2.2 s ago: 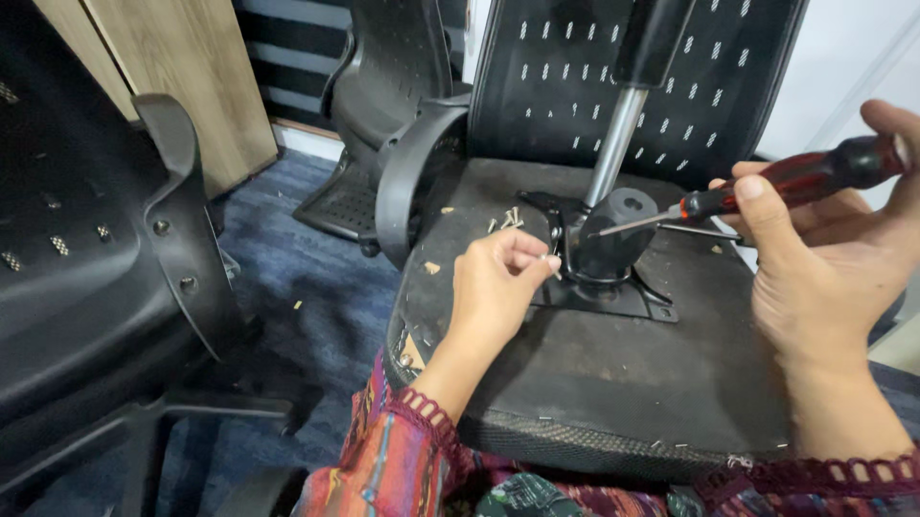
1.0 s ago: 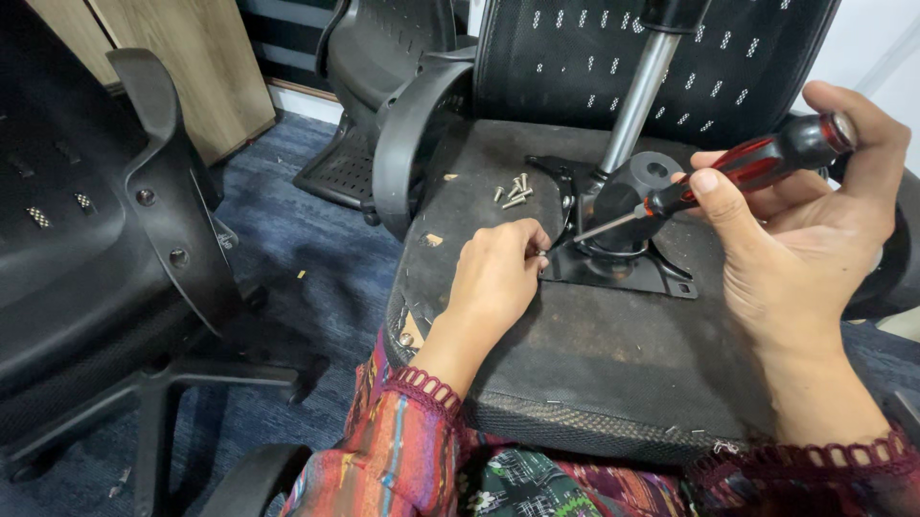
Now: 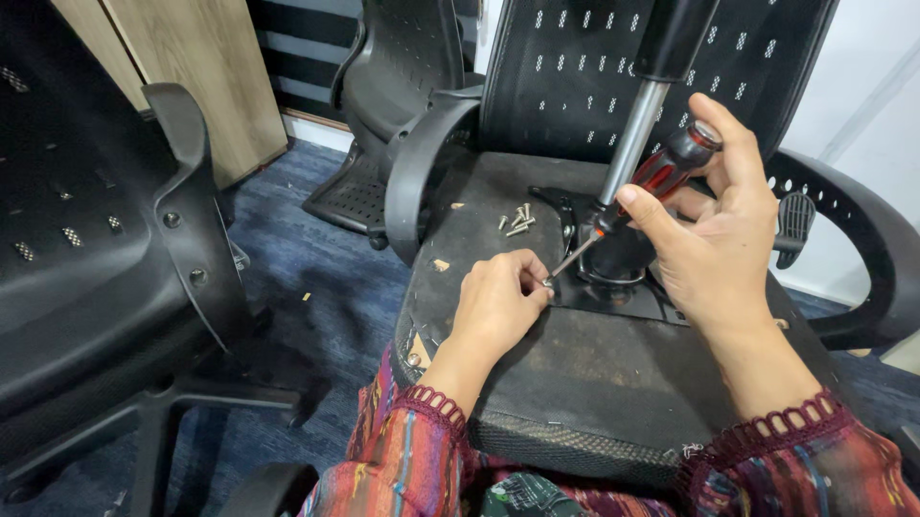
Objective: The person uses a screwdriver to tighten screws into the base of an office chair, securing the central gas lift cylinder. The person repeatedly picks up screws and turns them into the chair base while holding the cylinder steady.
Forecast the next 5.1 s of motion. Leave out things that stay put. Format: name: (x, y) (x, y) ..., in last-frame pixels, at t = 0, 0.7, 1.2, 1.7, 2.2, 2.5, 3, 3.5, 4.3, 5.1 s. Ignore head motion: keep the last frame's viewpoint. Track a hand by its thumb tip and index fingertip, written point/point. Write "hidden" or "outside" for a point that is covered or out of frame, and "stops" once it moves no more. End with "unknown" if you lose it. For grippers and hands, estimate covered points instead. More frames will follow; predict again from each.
red and black screwdriver: (641, 195) (601, 181) (606, 185) (594, 185) (586, 181) (589, 185) stops
right hand: (622, 190)/(691, 108) (615, 157)/(643, 88) (592, 160)/(642, 100) (601, 144)/(627, 95) (615, 134)/(609, 97) (594, 136)/(615, 96) (596, 142)/(606, 105) (599, 147)/(608, 97) (600, 146)/(602, 99) (602, 153)/(605, 92)

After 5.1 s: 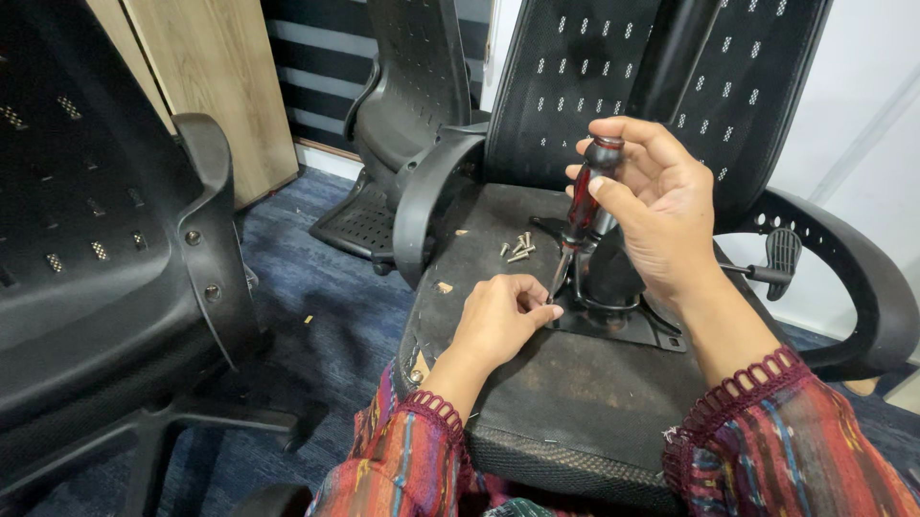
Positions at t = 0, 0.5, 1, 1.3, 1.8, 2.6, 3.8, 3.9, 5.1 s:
red and black screwdriver: (579, 215) (593, 213) (601, 215) (605, 217) (581, 213) (564, 216) (562, 210) (563, 211) (573, 213)
right hand: (594, 182)/(596, 129) (581, 180)/(618, 136) (594, 193)/(644, 137) (598, 191)/(646, 141) (581, 201)/(598, 131) (564, 195)/(570, 135) (569, 184)/(567, 129) (575, 183)/(567, 136) (580, 182)/(587, 134)

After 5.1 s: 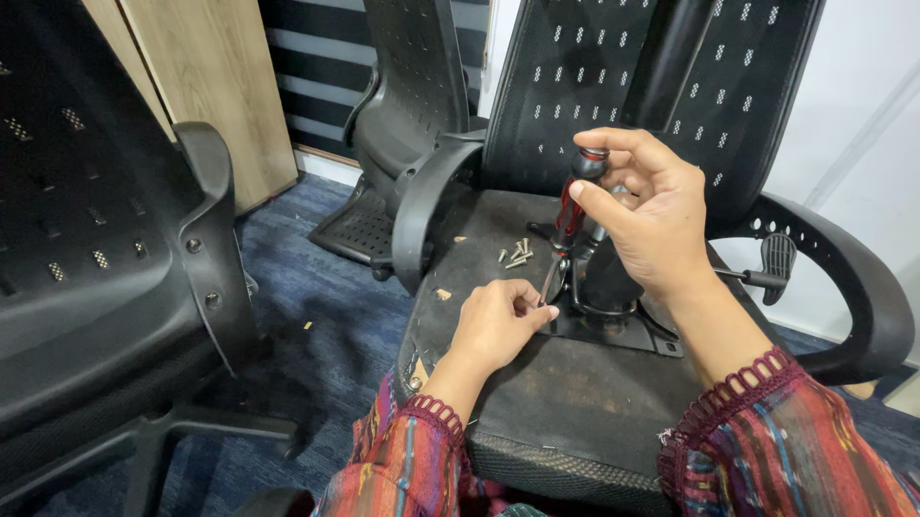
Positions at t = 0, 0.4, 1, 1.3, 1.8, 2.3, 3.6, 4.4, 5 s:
right hand: (574, 191)/(581, 144) (574, 190)/(580, 144) (573, 192)/(579, 147) (576, 191)/(582, 145) (577, 192)/(584, 144) (575, 190)/(581, 143) (594, 194)/(602, 150) (593, 201)/(602, 155) (596, 205)/(606, 155)

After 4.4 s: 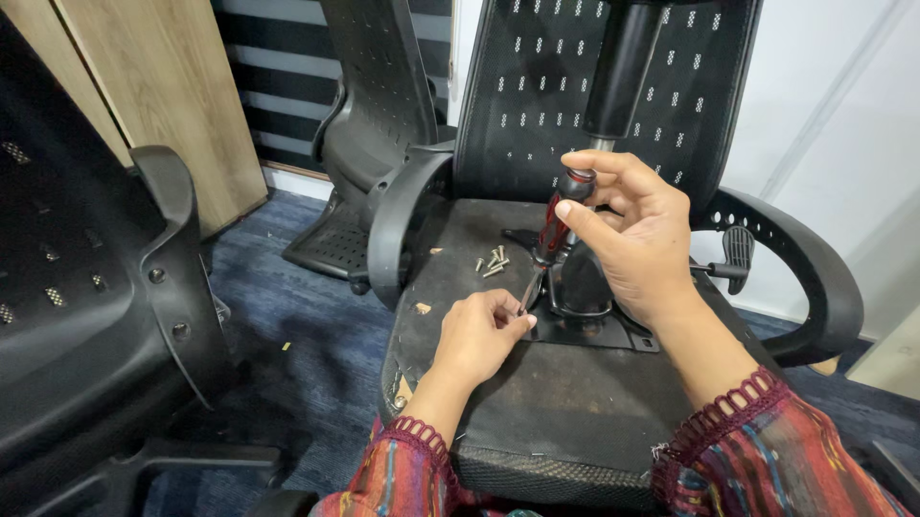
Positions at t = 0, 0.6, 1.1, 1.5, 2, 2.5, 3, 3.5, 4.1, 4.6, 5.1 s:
red and black screwdriver: (552, 237) (554, 237) (548, 237) (546, 239) (542, 236) (535, 231) (537, 231) (532, 232) (540, 229) (547, 230) (546, 233)
right hand: (561, 209)/(567, 164) (564, 213)/(570, 164) (555, 212)/(560, 165) (556, 204)/(553, 160) (544, 205)/(541, 159) (540, 200)/(530, 154) (548, 190)/(534, 144) (519, 204)/(532, 155) (528, 215)/(544, 144) (556, 215)/(563, 145) (558, 195)/(559, 148)

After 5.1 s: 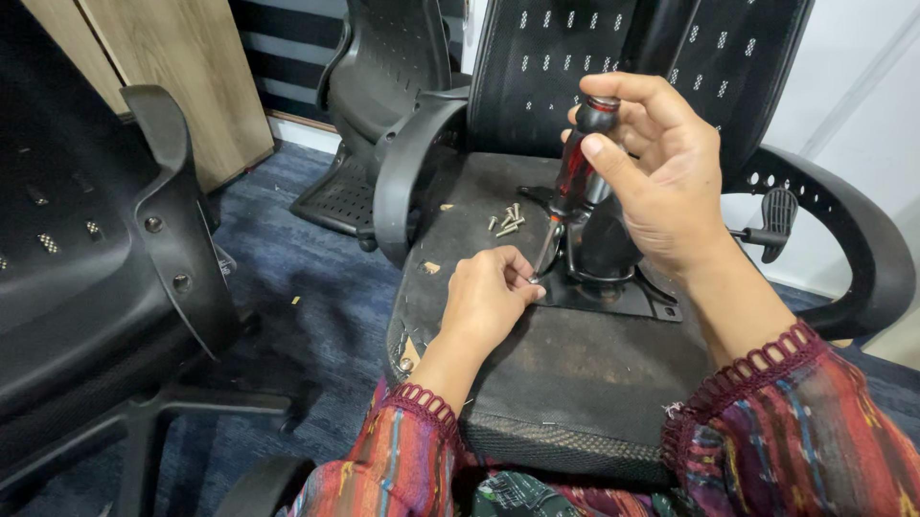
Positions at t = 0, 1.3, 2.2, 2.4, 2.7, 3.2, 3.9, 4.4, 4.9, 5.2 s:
red and black screwdriver: (568, 187) (566, 177) (567, 179) (568, 178) (574, 181) (571, 180) (578, 181) (590, 177) (593, 178) (585, 182)
right hand: (584, 142)/(588, 86) (557, 151)/(580, 82) (574, 165)/(590, 74) (573, 165)/(595, 79) (551, 170)/(600, 90) (560, 177)/(600, 83) (565, 183)/(620, 88) (582, 176)/(649, 76) (581, 184)/(651, 80) (572, 188)/(640, 93)

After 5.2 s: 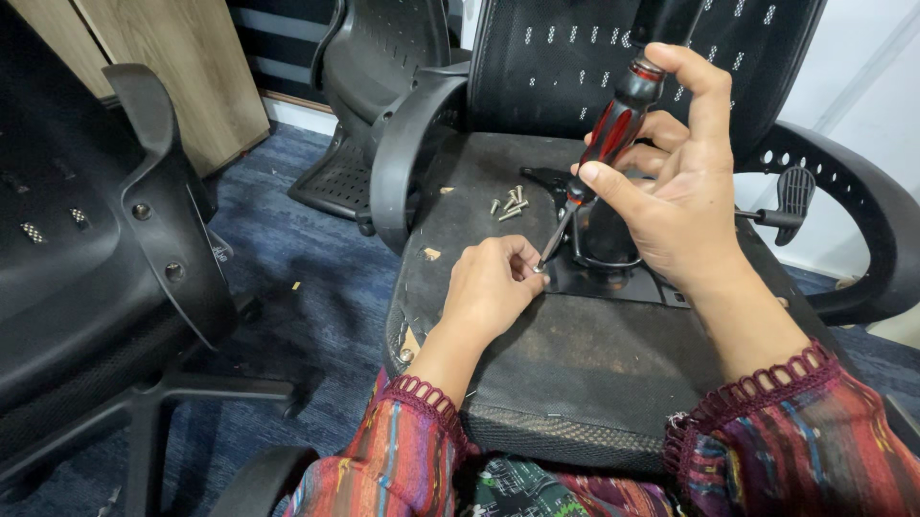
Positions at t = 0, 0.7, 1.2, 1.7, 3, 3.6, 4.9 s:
red and black screwdriver: (595, 164) (587, 162) (572, 159) (560, 159) (570, 163) (572, 162) (579, 161)
right hand: (581, 170)/(657, 64) (576, 154)/(635, 62) (570, 155)/(601, 54) (575, 131)/(582, 55) (562, 114)/(581, 62) (573, 121)/(587, 59) (583, 160)/(618, 56)

